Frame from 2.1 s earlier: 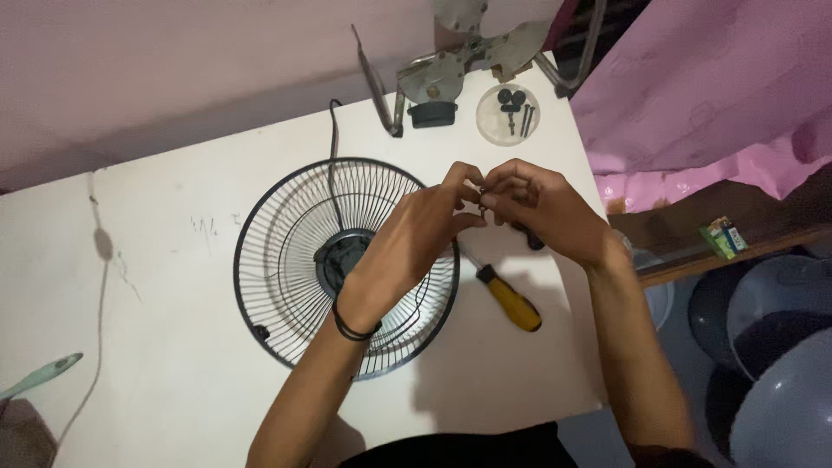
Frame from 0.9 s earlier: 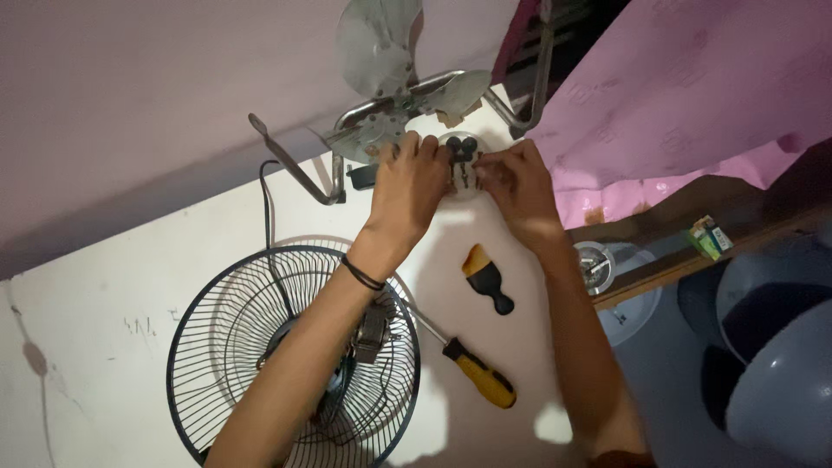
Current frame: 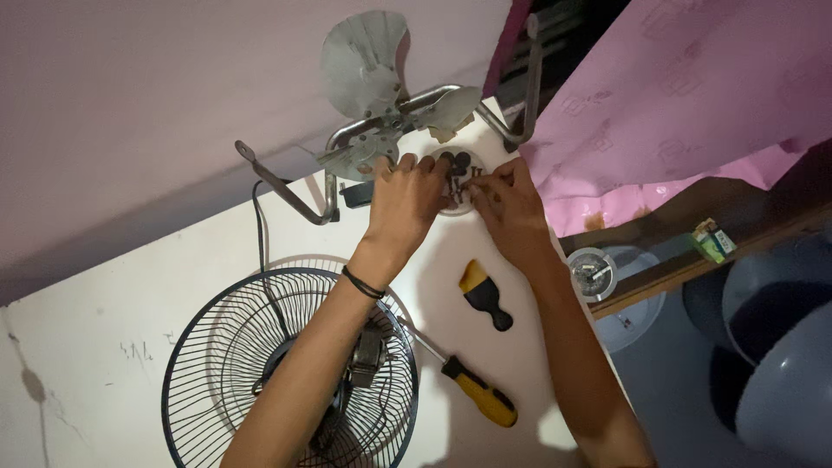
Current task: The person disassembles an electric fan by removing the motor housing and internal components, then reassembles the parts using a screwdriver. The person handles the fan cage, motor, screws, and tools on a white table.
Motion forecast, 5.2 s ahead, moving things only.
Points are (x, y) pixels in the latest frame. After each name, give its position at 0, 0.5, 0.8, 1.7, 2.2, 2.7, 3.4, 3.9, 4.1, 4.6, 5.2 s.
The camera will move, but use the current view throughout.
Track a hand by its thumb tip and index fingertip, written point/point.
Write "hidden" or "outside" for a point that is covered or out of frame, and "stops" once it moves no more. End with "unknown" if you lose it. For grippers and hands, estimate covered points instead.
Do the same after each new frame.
dark metal fan motor: (367, 355) (367, 355) (367, 355) (367, 355) (367, 355) (367, 355) (367, 355) (367, 355) (376, 357) (371, 338) (371, 349)
left hand: (448, 199)/(441, 168) (452, 196)/(442, 168) (452, 197)/(446, 170) (439, 218)/(434, 205) (414, 314)/(414, 291) outside outside (357, 442)/(340, 407) (380, 412)/(350, 355) (375, 397)/(360, 326) (376, 404)/(352, 347)
right hand: (473, 195)/(477, 183) (470, 193)/(475, 181) (471, 195)/(475, 182) (460, 209)/(461, 196) (434, 309)/(437, 293) (434, 378)/(432, 359) (463, 401)/(476, 357) (467, 411)/(478, 370) (466, 406)/(479, 365) (395, 393)/(388, 337) (390, 399)/(358, 345)

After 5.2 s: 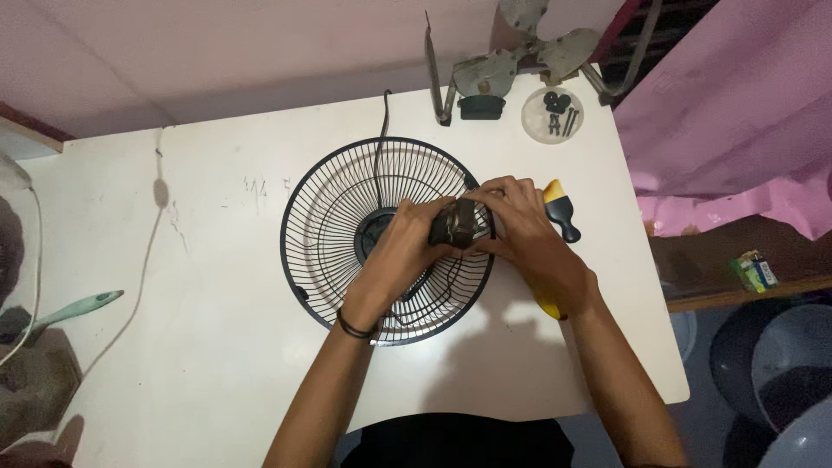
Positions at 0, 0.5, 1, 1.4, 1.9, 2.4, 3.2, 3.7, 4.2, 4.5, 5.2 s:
dark metal fan motor: (459, 224) (457, 238) (461, 244) (459, 246) (459, 244) (461, 246) (463, 246) (464, 247) (465, 244) (466, 244) (456, 254)
dark metal bearing bracket: hidden hidden hidden hidden (436, 241) (437, 243) (440, 245) (440, 244) (438, 240) (441, 237) (470, 209)
left hand: (459, 256)/(456, 201) (452, 271)/(444, 218) (449, 261)/(447, 222) (446, 266)/(448, 222) (441, 251)/(443, 226) (439, 249)/(442, 232) (443, 258)/(445, 231) (442, 257)/(444, 230) (437, 252)/(439, 225) (442, 246)/(443, 218) (464, 226)/(461, 192)
right hand: (471, 258)/(463, 199) (473, 265)/(461, 213) (469, 273)/(468, 218) (469, 272)/(466, 219) (470, 273)/(465, 218) (471, 278)/(465, 218) (474, 279)/(466, 220) (476, 276)/(471, 220) (477, 274)/(474, 216) (474, 279)/(475, 218) (472, 240)/(479, 218)

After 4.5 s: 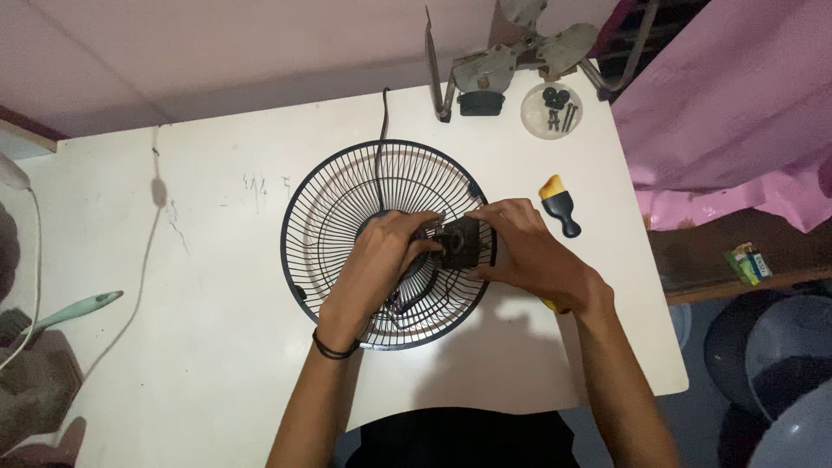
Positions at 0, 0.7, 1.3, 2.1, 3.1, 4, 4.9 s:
dark metal bearing bracket: (435, 237) (464, 207) (488, 155) (493, 95) (486, 98) (487, 93) (485, 106)
left hand: (437, 246)/(437, 217) (458, 225)/(454, 190) (476, 161)/(472, 141) (477, 106)/(472, 96) (453, 121)/(462, 108) (459, 119)/(462, 101) (469, 261)/(462, 203)
right hand: (469, 278)/(469, 216) (466, 239)/(473, 216) (510, 175)/(513, 161) (505, 111)/(508, 95) (499, 109)/(504, 95) (500, 112)/(509, 102) (479, 244)/(478, 209)

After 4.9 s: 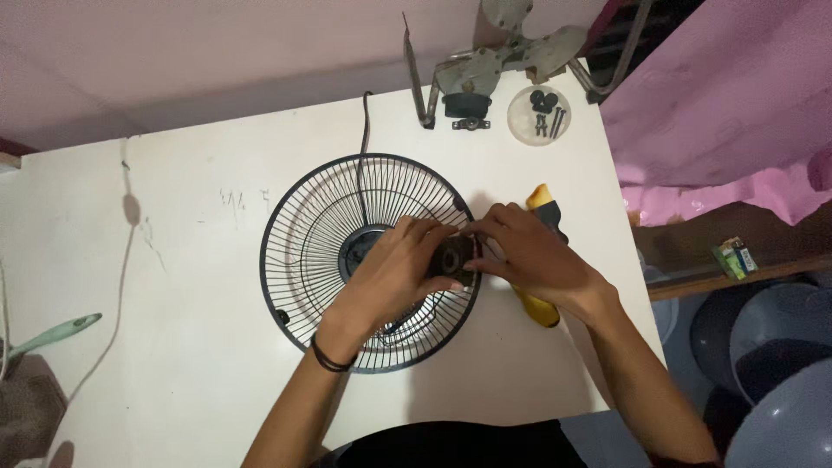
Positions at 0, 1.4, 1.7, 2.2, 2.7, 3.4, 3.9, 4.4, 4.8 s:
dark metal fan motor: (452, 259) (433, 251) stops
left hand: (459, 290)/(450, 228) (444, 292)/(432, 230) stops
right hand: (468, 270)/(466, 231) (464, 273)/(459, 240) (454, 277)/(456, 238) (452, 270)/(453, 240) (451, 261)/(453, 242) stops

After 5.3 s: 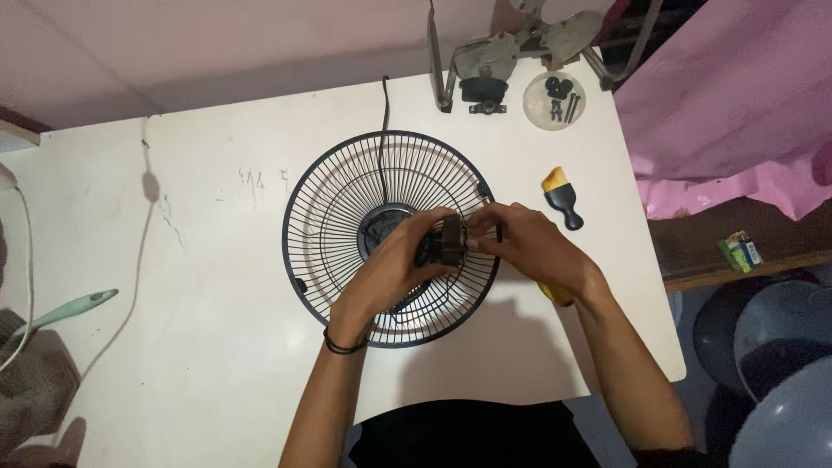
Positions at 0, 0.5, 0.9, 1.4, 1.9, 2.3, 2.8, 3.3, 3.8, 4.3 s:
dark metal fan motor: (446, 241) (442, 238) (444, 239) (443, 240) (443, 241) (448, 243) (462, 247) (466, 247) (466, 244) (455, 246)
silver metal bearing bracket: (468, 238) (465, 236) (468, 236) (469, 238) (481, 234) (507, 234) (508, 237) (506, 237) (505, 232) (503, 208)
left hand: (452, 277)/(447, 214) (453, 275)/(446, 210) (455, 275)/(448, 210) (452, 276)/(446, 213) (454, 277)/(447, 214) (455, 279)/(450, 215) (466, 279)/(466, 220) (471, 280)/(474, 220) (470, 281)/(472, 216) (487, 246)/(486, 211)
right hand: (471, 244)/(472, 228) (467, 240)/(466, 223) (468, 242)/(466, 221) (473, 244)/(470, 228) (480, 243)/(479, 220) (514, 238)/(510, 215) (509, 240)/(505, 219) (507, 241)/(500, 221) (504, 238)/(498, 217) (502, 220)/(506, 201)

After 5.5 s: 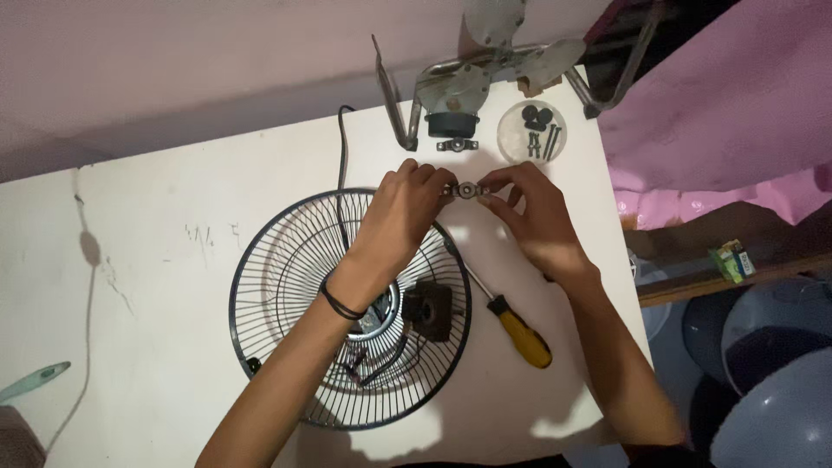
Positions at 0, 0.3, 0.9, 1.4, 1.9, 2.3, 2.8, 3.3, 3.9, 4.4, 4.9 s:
dark metal fan motor: (430, 309) (430, 309) (430, 309) (430, 309) (430, 309) (430, 309) (437, 304) (437, 290) (423, 291) (408, 283) (412, 283)
silver metal bearing bracket: (467, 190) (463, 161) (460, 146) (459, 147) (457, 150) stops
left hand: (446, 200)/(448, 184) (439, 169)/(440, 164) (431, 161)/(438, 147) (424, 169)/(435, 152) (423, 172)/(434, 152) (432, 199)/(440, 184) (445, 319)/(437, 263) (445, 329)/(441, 263) (438, 336)/(426, 265) (427, 323)/(405, 254) (426, 329)/(404, 257)
right hand: (482, 201)/(487, 179) (478, 172)/(482, 157) (473, 153)/(476, 135) (473, 154)/(478, 137) (475, 162)/(481, 147) (475, 200)/(479, 188) (470, 296)/(468, 275) (458, 301)/(458, 283) (450, 302)/(455, 289) (434, 293)/(438, 272) (449, 295)/(448, 271)

